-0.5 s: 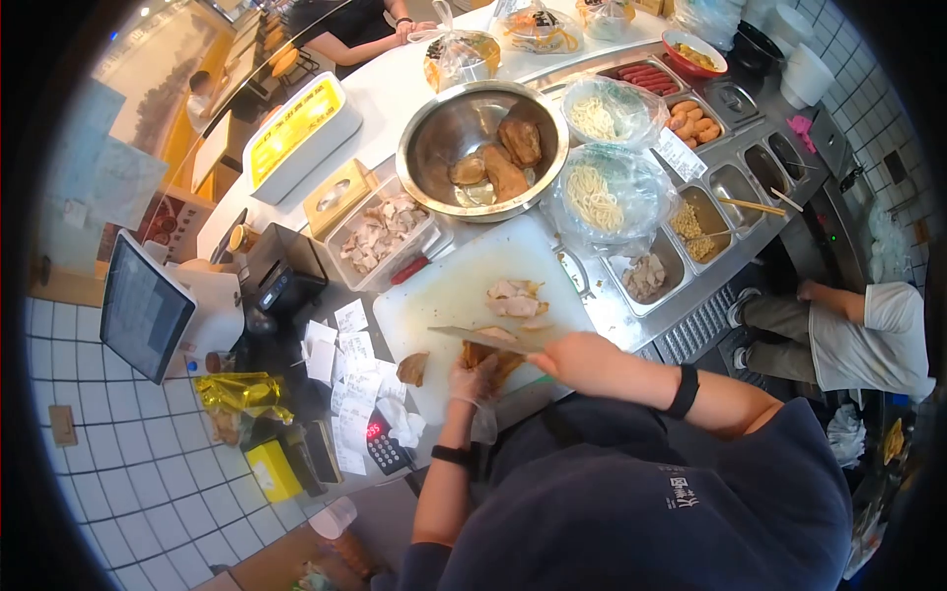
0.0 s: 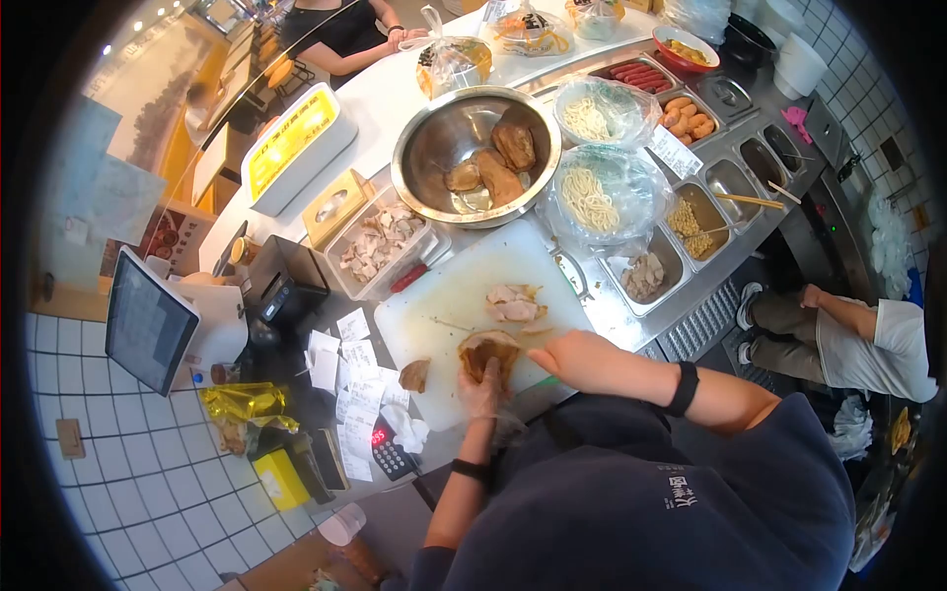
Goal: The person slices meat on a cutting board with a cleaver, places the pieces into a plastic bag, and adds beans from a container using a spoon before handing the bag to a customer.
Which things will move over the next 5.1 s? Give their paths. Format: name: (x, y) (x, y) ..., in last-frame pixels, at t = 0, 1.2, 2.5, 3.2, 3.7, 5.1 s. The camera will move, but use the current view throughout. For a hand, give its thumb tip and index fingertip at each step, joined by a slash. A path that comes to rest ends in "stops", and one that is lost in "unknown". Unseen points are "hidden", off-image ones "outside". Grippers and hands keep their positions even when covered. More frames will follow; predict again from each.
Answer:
cleaver with wooden handle: (496, 335) (473, 332) (509, 347) (519, 341) (525, 323) (646, 192)
large browned meat chunk: (488, 353) (479, 360) (440, 338) stops
pile of meat slices: (513, 303) (513, 303) (513, 303) (513, 303) (513, 303) (610, 182)
left hand: (495, 357)/(477, 352) (496, 355)/(481, 353) (436, 375)/(431, 371) (484, 360)/(471, 346) (499, 364)/(484, 346) (583, 200)/(571, 189)
right hand: (533, 355)/(555, 363) (505, 357)/(524, 363) (536, 364)/(557, 374) (564, 366)/(581, 378) (572, 338)/(587, 366) (675, 199)/(677, 233)

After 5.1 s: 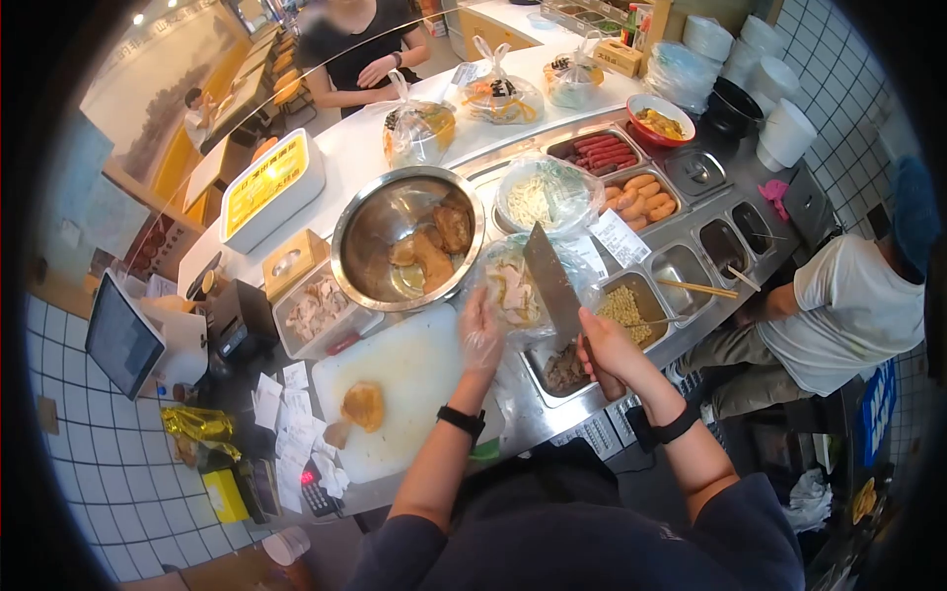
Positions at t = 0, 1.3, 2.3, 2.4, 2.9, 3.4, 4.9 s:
cleaver with wooden handle: (558, 295) (430, 384) stops
pile of meat slices: (512, 290) (566, 263) (566, 263) (566, 263) (527, 286) (544, 224) (437, 67)
noodle bowl in clear plastic bag: (530, 287) (530, 287) (530, 287) (530, 287) (525, 286) (554, 228) (446, 80)
left hand: (490, 301)/(483, 287) (640, 326)/(637, 321) (611, 278)/(608, 277) (563, 268)/(558, 268) (473, 299)/(481, 301) (351, 402)/(376, 396) (367, 430)/(376, 424)
right hand: (582, 308)/(581, 342) (625, 396)/(626, 386) (684, 342)/(687, 337) (657, 327)/(659, 321) (565, 281)/(567, 284) (616, 215)/(618, 228) (469, 74)/(471, 82)

